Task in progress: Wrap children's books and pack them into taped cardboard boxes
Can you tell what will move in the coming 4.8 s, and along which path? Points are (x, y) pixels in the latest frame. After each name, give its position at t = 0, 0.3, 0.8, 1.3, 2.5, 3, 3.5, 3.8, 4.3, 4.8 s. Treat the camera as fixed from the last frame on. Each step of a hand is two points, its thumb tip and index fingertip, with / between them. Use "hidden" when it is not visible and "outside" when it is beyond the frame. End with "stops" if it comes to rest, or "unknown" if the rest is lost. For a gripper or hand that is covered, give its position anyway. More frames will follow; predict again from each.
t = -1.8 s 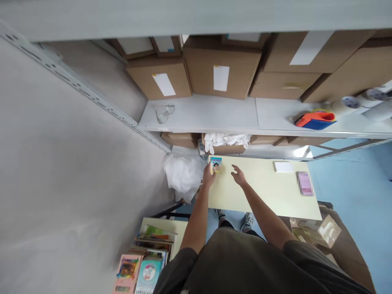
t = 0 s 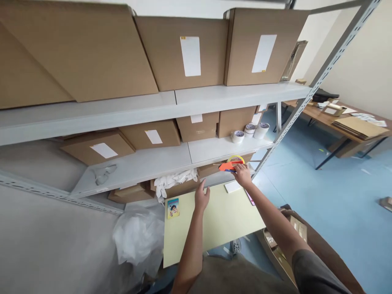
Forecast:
orange and blue tape dispenser: (232, 165) (239, 188) (246, 208) hidden (248, 210) stops
translucent white wrapping sheet: hidden hidden hidden hidden (143, 235) (143, 235) (132, 237) (123, 242) (134, 222) (174, 205)
left hand: (208, 187)/(206, 179) (213, 197)/(212, 188) (220, 211)/(218, 202) (221, 212)/(218, 203) (126, 267)/(120, 266) (146, 255)/(143, 252) (128, 251)/(128, 249) (125, 257)/(124, 250) (124, 251)/(107, 249) (148, 226)/(146, 225)
right hand: (232, 172)/(231, 169) (239, 194)/(239, 192) (244, 210)/(245, 209) unknown

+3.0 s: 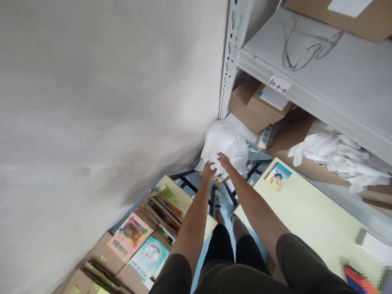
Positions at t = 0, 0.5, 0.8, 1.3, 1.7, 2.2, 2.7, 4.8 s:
small blue and yellow children's book: (278, 177) (278, 177) (278, 177) (278, 177) (278, 177) (278, 177) (278, 177) (272, 209)
translucent white wrapping sheet: (220, 149) (220, 148) (219, 151) (260, 158) (328, 201) (307, 231) (284, 226) (302, 242)
left hand: (216, 169)/(215, 164) (212, 156)/(211, 153) (212, 162)/(213, 156) (228, 170)/(217, 151) (282, 190)/(273, 180) (265, 213)/(261, 211) unknown
right hand: (217, 157)/(215, 153) (216, 156)/(213, 153) (226, 151)/(226, 149) (330, 197)/(357, 174) outside (362, 266)/(355, 257) (323, 268)/(329, 268) (271, 212)/(269, 207)

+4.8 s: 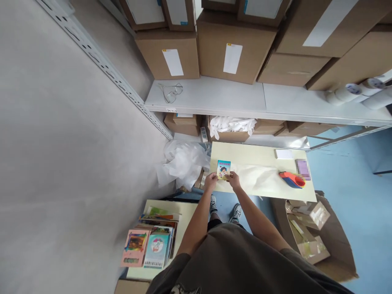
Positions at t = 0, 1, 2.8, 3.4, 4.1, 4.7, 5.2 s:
small blue and yellow children's book: (224, 170) (222, 173) (235, 171) (243, 169) (243, 172) (246, 171) (254, 172)
right hand: (224, 172)/(225, 172) (226, 186)/(223, 175) (238, 175)/(236, 172) (255, 172)/(250, 170) (246, 173)/(242, 171) (249, 176)/(247, 172) (262, 175)/(257, 172)

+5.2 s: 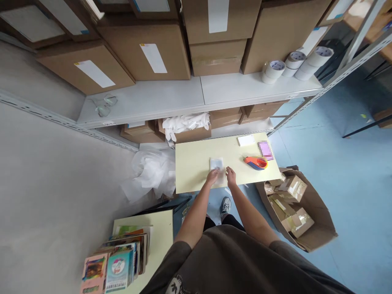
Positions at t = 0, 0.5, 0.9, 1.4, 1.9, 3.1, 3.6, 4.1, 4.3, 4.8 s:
small blue and yellow children's book: (216, 167) (209, 168) (186, 157) (177, 155) hidden hidden hidden hidden hidden hidden
translucent white wrapping sheet: (217, 170) (209, 170) (187, 158) (185, 155) stops
left hand: (221, 171)/(220, 170) (204, 168)/(205, 169) (181, 158)/(184, 156) unknown
right hand: (226, 167)/(224, 165) (217, 166)/(214, 166) (193, 155)/(191, 154) (186, 159)/(187, 155) (188, 183)/(183, 173) outside outside unknown

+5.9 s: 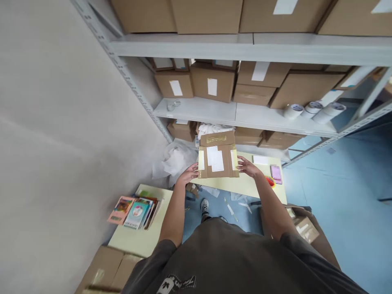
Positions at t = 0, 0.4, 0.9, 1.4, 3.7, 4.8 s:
small cardboard box with white labels: (217, 155) (219, 144) (229, 148) (230, 166) (243, 159) (238, 160)
left hand: (199, 175)/(200, 163) (202, 162)/(205, 154) (211, 163)/(212, 156) unknown
right hand: (238, 169)/(235, 158) (239, 167)/(239, 155) (243, 170)/(244, 161) (232, 186)/(231, 177) (250, 161)/(247, 161) (244, 168)/(250, 160)

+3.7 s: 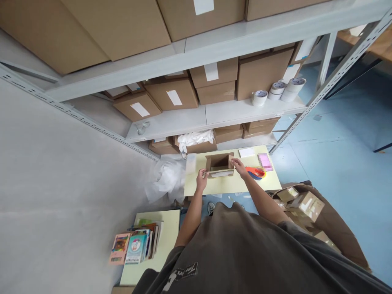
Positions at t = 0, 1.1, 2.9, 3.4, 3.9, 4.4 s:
left hand: (207, 173)/(206, 171) (210, 169)/(210, 158) (215, 170)/(212, 164) (220, 172)/(215, 162) stops
right hand: (231, 161)/(231, 161) (229, 168)/(234, 158) unknown

